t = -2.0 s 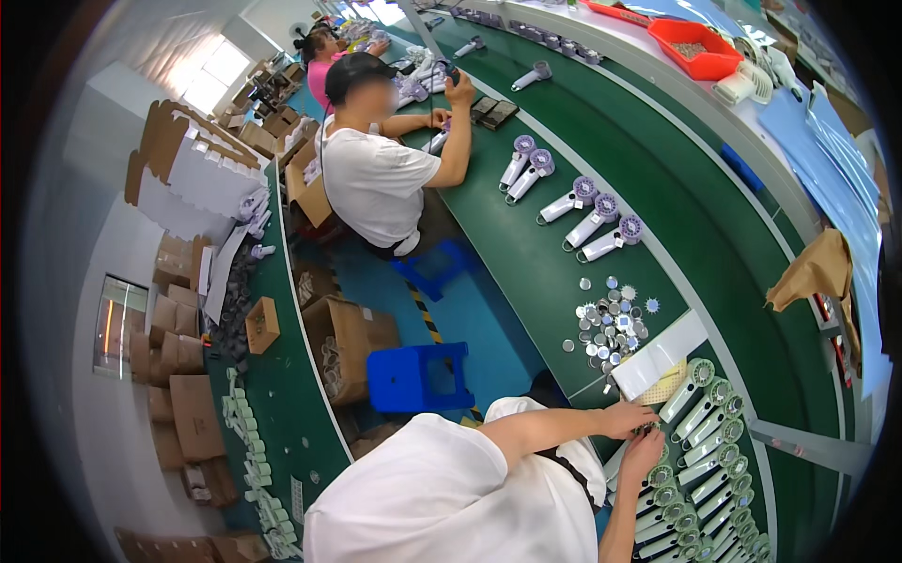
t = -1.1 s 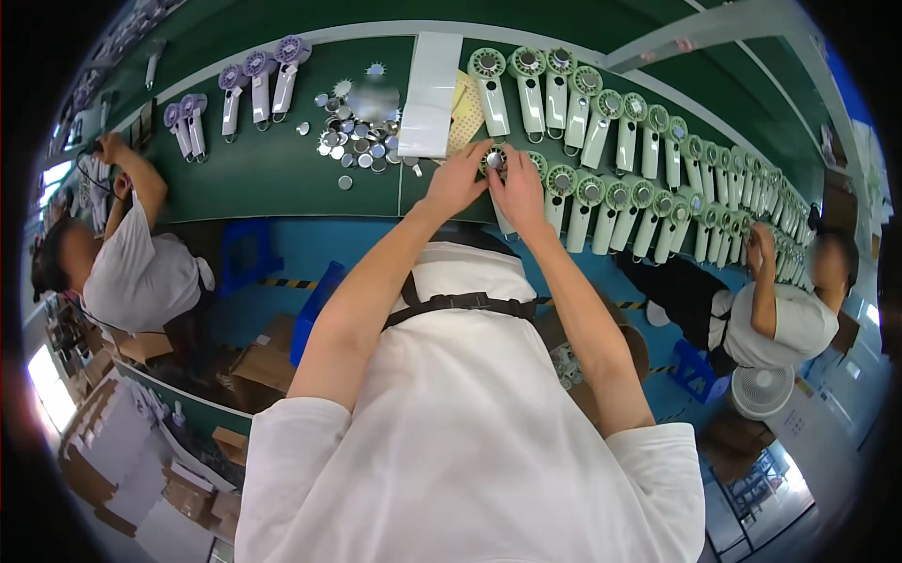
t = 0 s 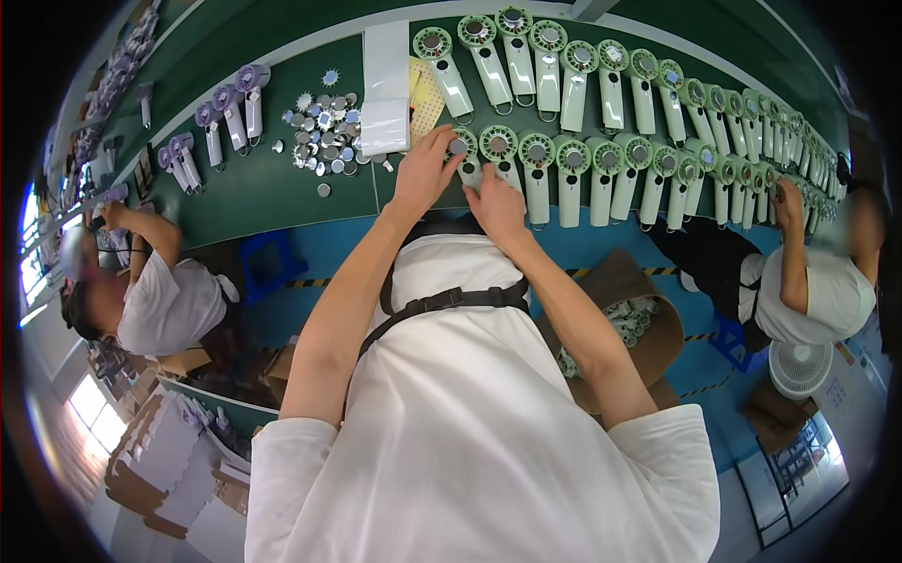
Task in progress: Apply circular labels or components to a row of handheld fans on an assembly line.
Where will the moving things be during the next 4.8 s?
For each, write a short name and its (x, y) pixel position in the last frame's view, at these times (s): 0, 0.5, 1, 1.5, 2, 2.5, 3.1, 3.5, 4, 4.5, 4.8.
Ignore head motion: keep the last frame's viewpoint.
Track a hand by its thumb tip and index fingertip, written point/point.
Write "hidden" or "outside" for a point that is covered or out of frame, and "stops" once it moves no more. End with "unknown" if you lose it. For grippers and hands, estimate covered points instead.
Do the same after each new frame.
white backing paper strip: (386, 89) (386, 89) (386, 89) (386, 89) (386, 89) (386, 89) (375, 70) (365, 63) (378, 54) stops
yellow sticker sheet: (426, 96) (426, 96) (426, 96) (426, 96) (426, 96) (426, 96) (413, 96) (405, 107) stops
left hand: (460, 156)/(453, 136) (461, 156)/(454, 139) (456, 157)/(454, 141) (462, 161)/(459, 141) (399, 174)/(392, 161) (347, 163)/(350, 159) (337, 106)/(361, 110) (322, 125)/(328, 125) (342, 196)/(332, 173) (326, 190)/(324, 175) (319, 186)/(322, 175)
right hand: (468, 190)/(486, 179) (466, 189)/(483, 179) (464, 188)/(479, 180) (464, 191)/(483, 177) (463, 172)/(482, 156) (410, 120)/(411, 130) (392, 102)/(398, 100) (397, 74)/(409, 65) (408, 100)/(419, 98) (396, 154)/(403, 147) (391, 162)/(398, 157)

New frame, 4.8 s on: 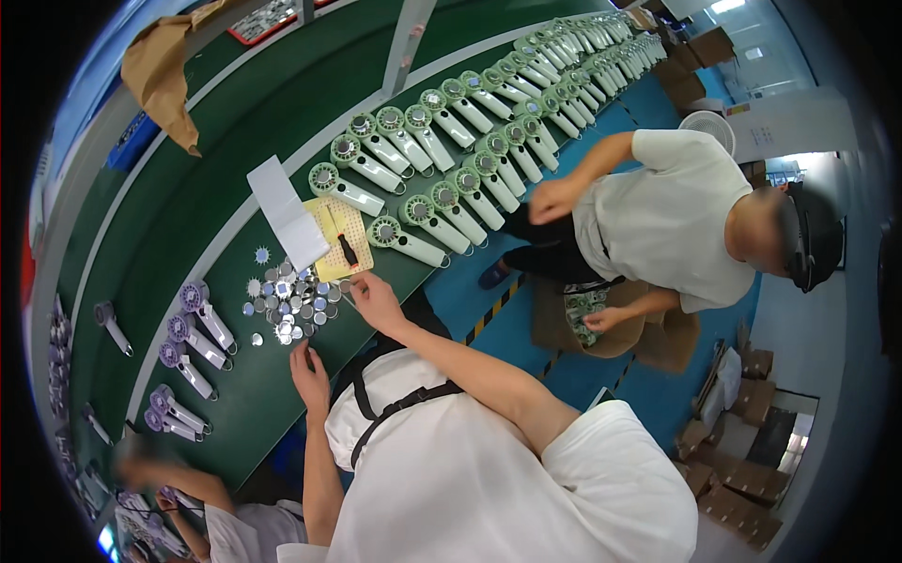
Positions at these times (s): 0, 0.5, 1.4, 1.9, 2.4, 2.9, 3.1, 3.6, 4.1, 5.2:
round silver cap: hidden hidden hidden (316, 346) (321, 346) (348, 294) (376, 269) (410, 218) (419, 179) (449, 111)
left hand: (312, 350)/(307, 341) (318, 346)/(313, 341) (311, 344)/(316, 341) (326, 342)/(320, 340) (320, 338)/(323, 338) (332, 282)/(351, 281) (356, 260)/(379, 257) (388, 214)/(407, 208) (401, 175)/(413, 171) (434, 122)/(420, 96)
right hand: (354, 288)/(355, 281) (351, 299)/(350, 291) (349, 302)/(350, 294) (353, 301)/(355, 292) (414, 259)/(414, 257) (422, 253)/(419, 254) (430, 229)/(426, 230) (428, 205)/(423, 199) (423, 184)/(416, 169) (434, 112)/(435, 105)

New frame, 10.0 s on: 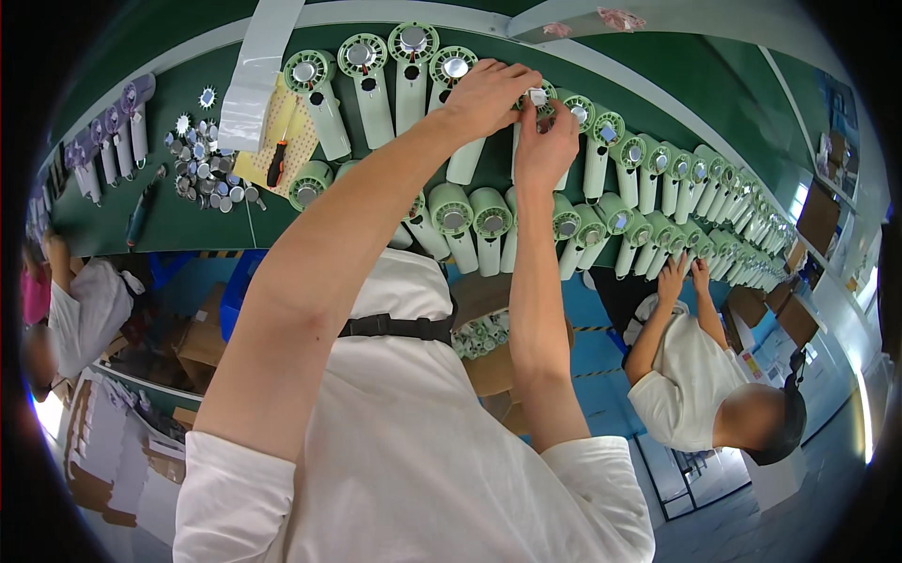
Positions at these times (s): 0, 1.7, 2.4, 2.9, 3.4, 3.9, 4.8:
round silver cap: hidden (537, 162) (539, 101) stops
left hand: (515, 110)/(535, 84) (529, 173)/(535, 149) (521, 114)/(533, 72) (523, 113)/(535, 73) (526, 114)/(536, 73) (527, 114)/(536, 72) (512, 112)/(529, 73)
right hand: (528, 103)/(546, 104) (553, 152)/(529, 142) (540, 113)/(554, 100) (535, 104)/(545, 88) (535, 106)/(544, 92) (535, 103)/(541, 98) (537, 114)/(554, 101)

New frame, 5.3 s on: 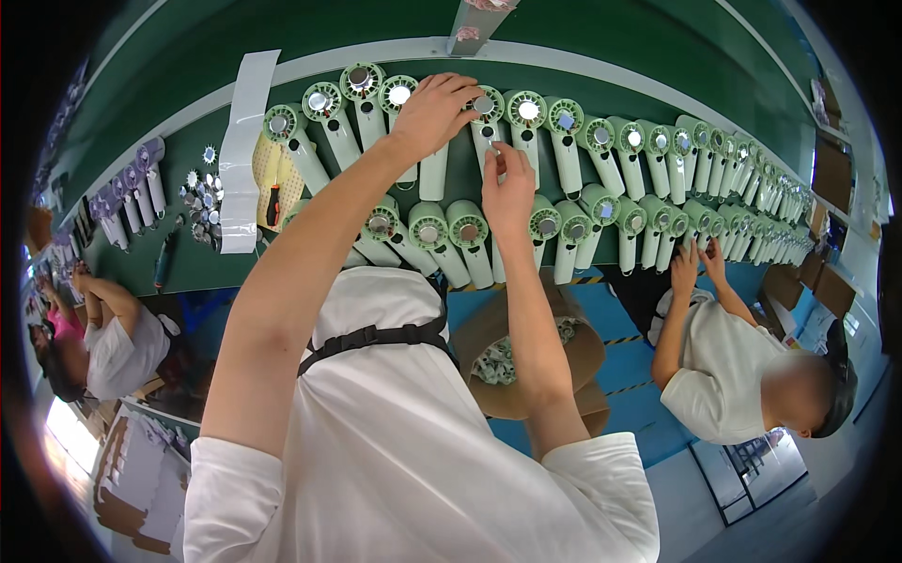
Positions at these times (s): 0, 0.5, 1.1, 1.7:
white backing paper strip: (245, 149) (245, 149) (245, 149) (181, 193)
left hand: (474, 114)/(478, 91) (375, 171)/(372, 139) (265, 265)/(240, 254) (144, 220)/(159, 197)
right hand: (488, 157)/(493, 148) (496, 120)/(497, 118) (512, 108)/(520, 106) (273, 199)/(303, 124)

